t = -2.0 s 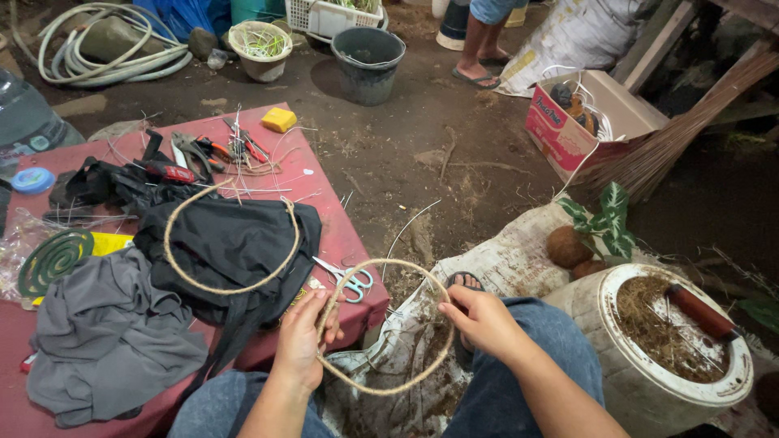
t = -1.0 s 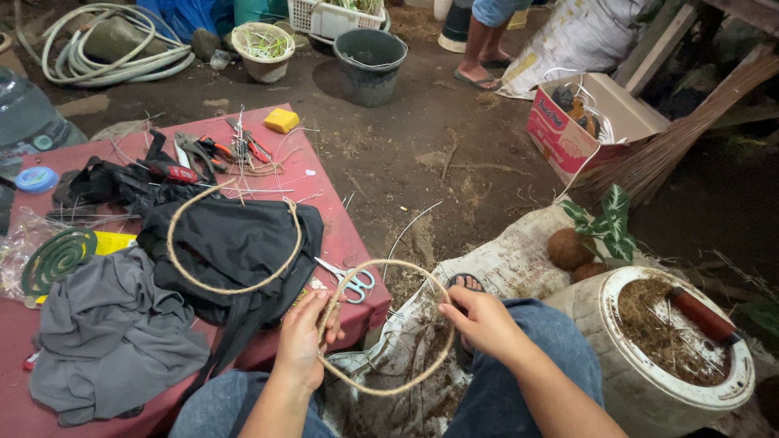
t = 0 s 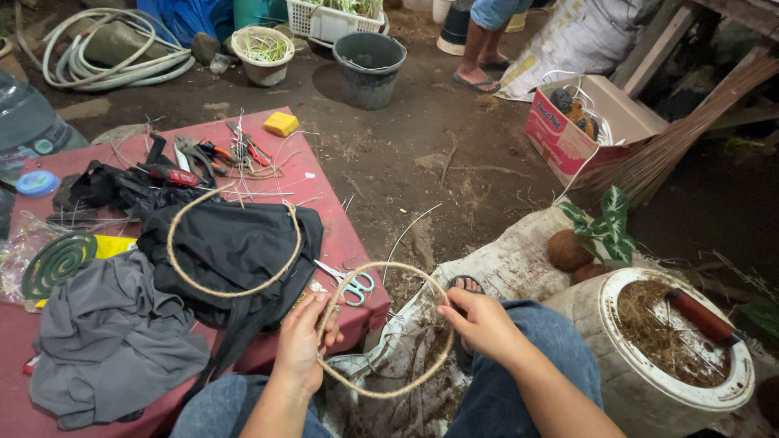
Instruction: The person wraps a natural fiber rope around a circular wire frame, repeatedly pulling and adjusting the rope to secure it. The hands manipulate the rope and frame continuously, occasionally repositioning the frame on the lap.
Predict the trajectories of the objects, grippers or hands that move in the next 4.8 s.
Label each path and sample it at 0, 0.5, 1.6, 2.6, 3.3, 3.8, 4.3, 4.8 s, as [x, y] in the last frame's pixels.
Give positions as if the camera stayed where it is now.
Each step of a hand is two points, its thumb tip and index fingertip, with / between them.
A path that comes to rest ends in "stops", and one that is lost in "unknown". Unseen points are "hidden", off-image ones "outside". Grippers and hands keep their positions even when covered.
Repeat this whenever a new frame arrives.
rope-wrapped wire hoop: [385, 330] [377, 320] [270, 217] [244, 239] stops
left hand: [321, 296]/[340, 303] [310, 288]/[324, 292] [325, 285]/[341, 276] [374, 324]/[423, 323] [338, 300]/[392, 290] [392, 307]/[413, 304] [406, 300]/[422, 299] [430, 308]/[439, 308]
right hand: [441, 311]/[446, 312] [446, 290]/[436, 289] [343, 216]/[337, 219] [361, 428]/[340, 403] [484, 264]/[493, 240] [458, 354]/[450, 344] [466, 365]/[452, 350] [457, 342]/[457, 341]

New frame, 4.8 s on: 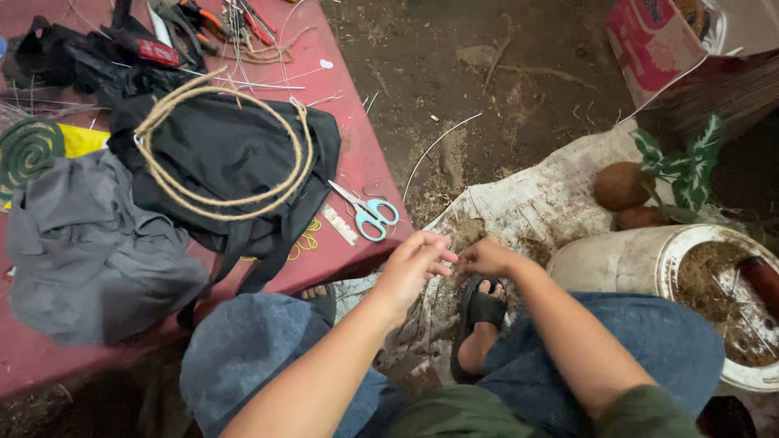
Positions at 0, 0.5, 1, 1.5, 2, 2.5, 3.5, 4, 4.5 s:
jute twine strand: [455, 263] [451, 287] [441, 271] [431, 342] hidden hidden [468, 359] [459, 374] [359, 327]
curved metal wire with looped end: hidden hidden hidden hidden hidden [358, 202] [367, 178] [285, 366] [362, 293]
left hand: [438, 245]/[448, 245] [453, 307]/[434, 260] [410, 354]/[413, 368] [430, 407]/[422, 420] unknown
right hand: [463, 275]/[463, 273] [475, 276]/[473, 278] [487, 182]/[488, 183] [433, 243]/[432, 240] [401, 287]/[403, 282] [406, 262]/[412, 260] [494, 297]/[498, 314] [418, 310]/[434, 294] [407, 277]/[404, 270]

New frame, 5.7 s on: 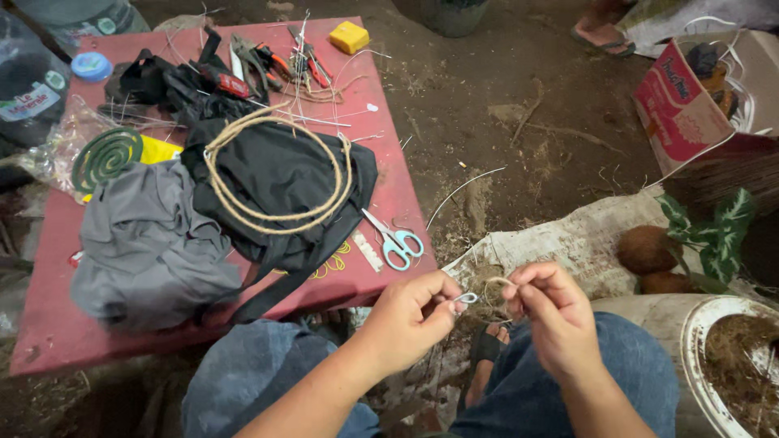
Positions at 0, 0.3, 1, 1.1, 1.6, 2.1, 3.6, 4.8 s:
jute twine strand: [499, 282] [504, 299] [504, 303] [502, 305] [490, 302] [473, 313] [472, 327] [472, 297]
curved metal wire with looped end: [460, 299] [483, 301] [497, 304] [497, 303] [493, 304] [467, 319] [475, 304] [470, 318]
left hand: [457, 307]/[459, 306] [477, 304]/[474, 309] [492, 308]/[487, 309] [491, 308]/[485, 309] [487, 308]/[481, 302] [468, 303]/[471, 315] [469, 292]/[474, 306] [471, 317]/[468, 322]
right hand: [525, 291]/[522, 281] [516, 297]/[511, 291] [515, 299]/[513, 298] [514, 301]/[511, 300] [500, 318]/[493, 298] [485, 321]/[486, 312] [509, 355]/[501, 346] [485, 319]/[489, 317]

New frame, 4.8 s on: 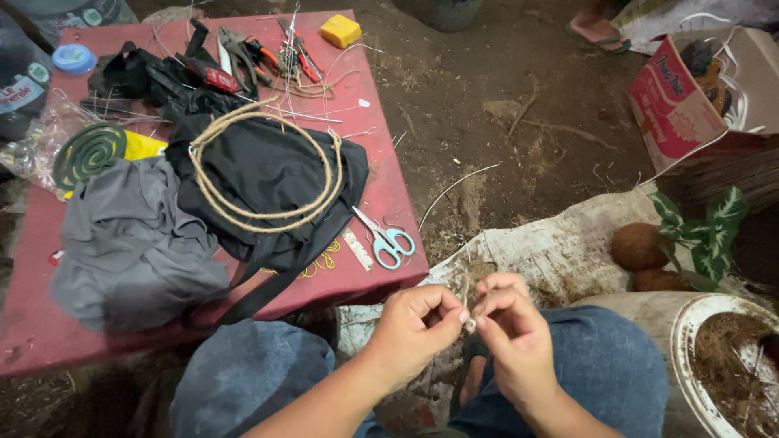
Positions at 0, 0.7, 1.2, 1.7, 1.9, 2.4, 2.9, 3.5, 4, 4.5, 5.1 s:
jute twine strand: [466, 298] [459, 322] [454, 325] [466, 339] [464, 329] [459, 337] [447, 339] [448, 335] [453, 345] [458, 350] [443, 336]
curved metal wire with looped end: [465, 320] [456, 325] [451, 327] [464, 344] [462, 333] [457, 339] [446, 345] [445, 341] [451, 358] [452, 371] [427, 365]
left hand: [466, 319]/[463, 324] [451, 326]/[451, 319] [450, 329]/[439, 325] [456, 341]/[446, 332] [453, 339]/[449, 328] [448, 340]/[445, 331] [440, 343]/[432, 335] [447, 340]/[440, 340] [441, 369]/[430, 369] [438, 402]/[426, 397] [421, 368]/[414, 363]
right hand: [480, 320]/[484, 319] [473, 315]/[474, 312] [462, 332]/[462, 324] [477, 330]/[472, 337] [477, 325]/[472, 331] [471, 329]/[465, 334] [460, 332]/[454, 336] [461, 335]/[459, 339] [466, 338]/[467, 339] [450, 296]/[469, 308] [457, 325]/[442, 310]

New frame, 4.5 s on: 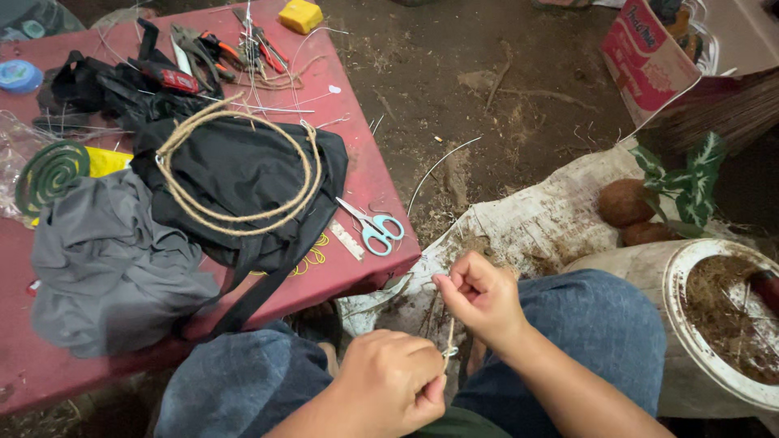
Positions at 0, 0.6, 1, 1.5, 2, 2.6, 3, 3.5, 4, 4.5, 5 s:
jute twine strand: [452, 331] [435, 319] [419, 342] [433, 321] [428, 322] [424, 319] [415, 326] [406, 342] [393, 411] [459, 315] [453, 308]
curved metal wire with looped end: [447, 353] [422, 350] [406, 360] [435, 337] [431, 347] [363, 377] [403, 344] [398, 341] [384, 390] [455, 318] [443, 311]
left hand: [437, 385]/[424, 382] [416, 353]/[409, 350] [409, 346]/[404, 345] [431, 355]/[422, 363] [429, 359]/[413, 361] [405, 321]/[400, 298] [396, 360]/[387, 367] [391, 358]/[386, 359] [372, 403]/[361, 399] [462, 343]/[457, 323] [435, 313]/[424, 318]
right hand: [439, 279]/[459, 288] [448, 307]/[432, 293] [437, 336]/[434, 342] [432, 291]/[443, 290] [416, 279]/[427, 280] [417, 333]/[421, 329] [428, 329]/[423, 324] [427, 326]/[413, 325] [410, 387]/[405, 380] [464, 311]/[467, 322] [469, 305]/[477, 311]

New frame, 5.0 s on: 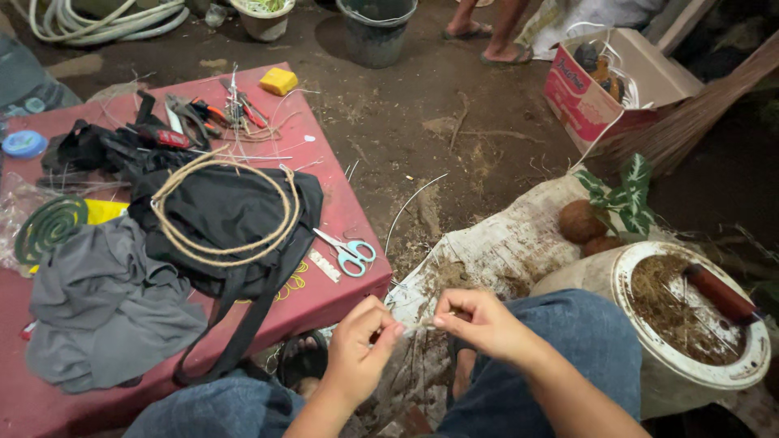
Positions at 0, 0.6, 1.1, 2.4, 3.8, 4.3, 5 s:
jute twine strand: [420, 324] [425, 340] [422, 338] [443, 308] [443, 296] [442, 312] [448, 314]
curved metal wire with looped end: [411, 327] [425, 341] [423, 338] [420, 338] [433, 325] [430, 317] [437, 319]
left hand: [402, 327]/[392, 333] [396, 326]/[394, 345] [395, 333]/[392, 355] [411, 352]/[408, 337] [419, 335]/[429, 317] [418, 326]/[431, 312] [426, 329]/[441, 310]
right hand: [436, 321]/[444, 327] [482, 271]/[485, 300] [468, 265]/[480, 292] [472, 290]/[465, 287] [451, 327]/[457, 321] [452, 317]/[451, 308] [456, 324]/[450, 314]

